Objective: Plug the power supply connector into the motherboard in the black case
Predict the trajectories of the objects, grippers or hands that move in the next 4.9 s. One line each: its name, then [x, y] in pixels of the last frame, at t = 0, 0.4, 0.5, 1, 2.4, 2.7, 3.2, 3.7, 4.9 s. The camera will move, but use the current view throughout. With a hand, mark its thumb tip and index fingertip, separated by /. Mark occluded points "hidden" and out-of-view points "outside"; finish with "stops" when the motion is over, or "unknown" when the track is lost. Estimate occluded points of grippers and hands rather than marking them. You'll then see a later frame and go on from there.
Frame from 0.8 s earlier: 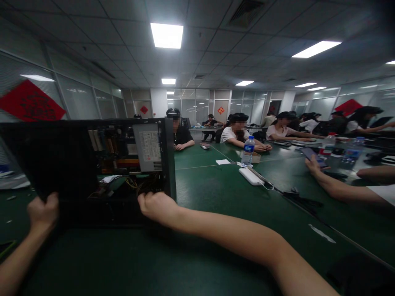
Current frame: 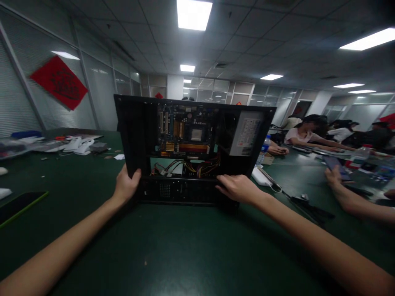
power connector with multicolored wires: [202, 171] [202, 171] [200, 170] [200, 172] [206, 149] [204, 151] [199, 150] [204, 147] [206, 139]
left hand: [139, 169]/[136, 167] [139, 170]/[136, 171] [140, 170]/[137, 171] [138, 171]/[126, 158] [207, 153]/[209, 140] [212, 164]/[214, 151] [200, 162]/[208, 150] [202, 172]/[215, 144] [200, 151]/[211, 125]
right hand: [217, 186]/[218, 182] [204, 173]/[205, 178] [200, 172]/[201, 178] [197, 175]/[198, 185] [198, 169]/[202, 166] [200, 176]/[210, 171] [194, 168]/[205, 169] [198, 161]/[215, 164] [200, 151]/[194, 133]

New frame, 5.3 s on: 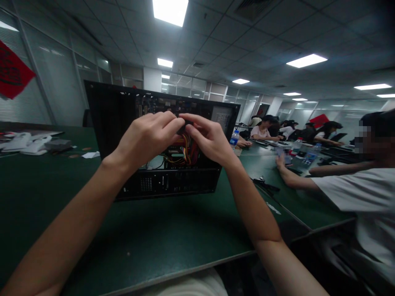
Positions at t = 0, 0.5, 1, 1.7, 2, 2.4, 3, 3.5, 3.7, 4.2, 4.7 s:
power connector with multicolored wires: [184, 129] [182, 141] [170, 146] [171, 151] stops
left hand: [181, 135]/[180, 128] [175, 139]/[175, 138] [163, 146]/[165, 144] [167, 152]/[169, 152] [169, 153]/[169, 155] [168, 152]/[171, 148] [168, 152]/[168, 152] stops
right hand: [187, 129]/[177, 116] [187, 140]/[180, 138] [177, 148]/[175, 148] [176, 154]/[175, 152] [178, 155]/[177, 153] [177, 156]/[176, 154] [175, 153]/[173, 152] stops

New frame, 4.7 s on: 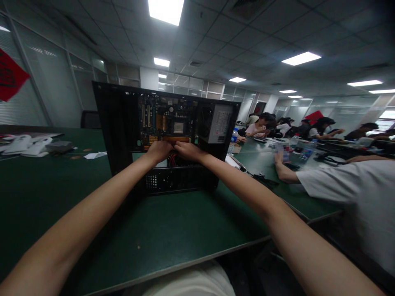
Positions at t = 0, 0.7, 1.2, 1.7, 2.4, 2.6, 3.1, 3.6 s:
right hand: [177, 152]/[174, 151] [179, 153]/[178, 150] [183, 151]/[181, 153] stops

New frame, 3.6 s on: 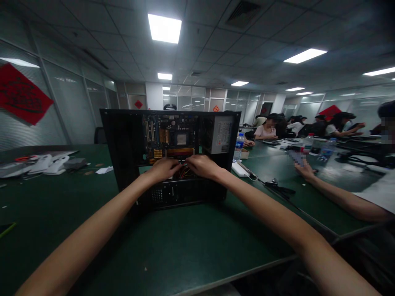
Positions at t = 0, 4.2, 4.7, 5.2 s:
black computer case: [173, 159] hidden hidden [82, 159]

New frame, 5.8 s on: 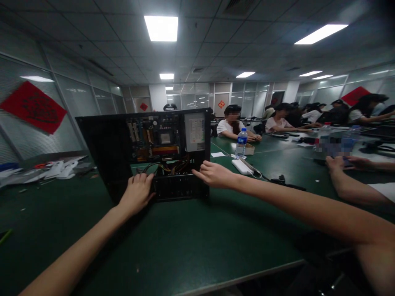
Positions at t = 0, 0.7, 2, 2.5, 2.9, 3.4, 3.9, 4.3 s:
black computer case: [151, 158] [181, 154] [177, 156] stops
power connector with multicolored wires: [179, 167] [179, 167] [189, 170] [189, 164] [199, 135] [198, 134] [196, 147] [194, 153]
left hand: [152, 190]/[152, 176] [178, 186]/[175, 174] [171, 174]/[170, 174] [169, 168]/[171, 170] [169, 157]/[171, 158] [162, 168]/[166, 164] [193, 162]/[194, 144] [191, 163]/[195, 144]
right hand: [202, 177]/[192, 171] [218, 170]/[220, 172] [188, 172]/[191, 176] [190, 166]/[186, 168] [194, 150]/[193, 145] [204, 140]/[196, 147] [192, 160]/[187, 162] [190, 169]/[186, 169]

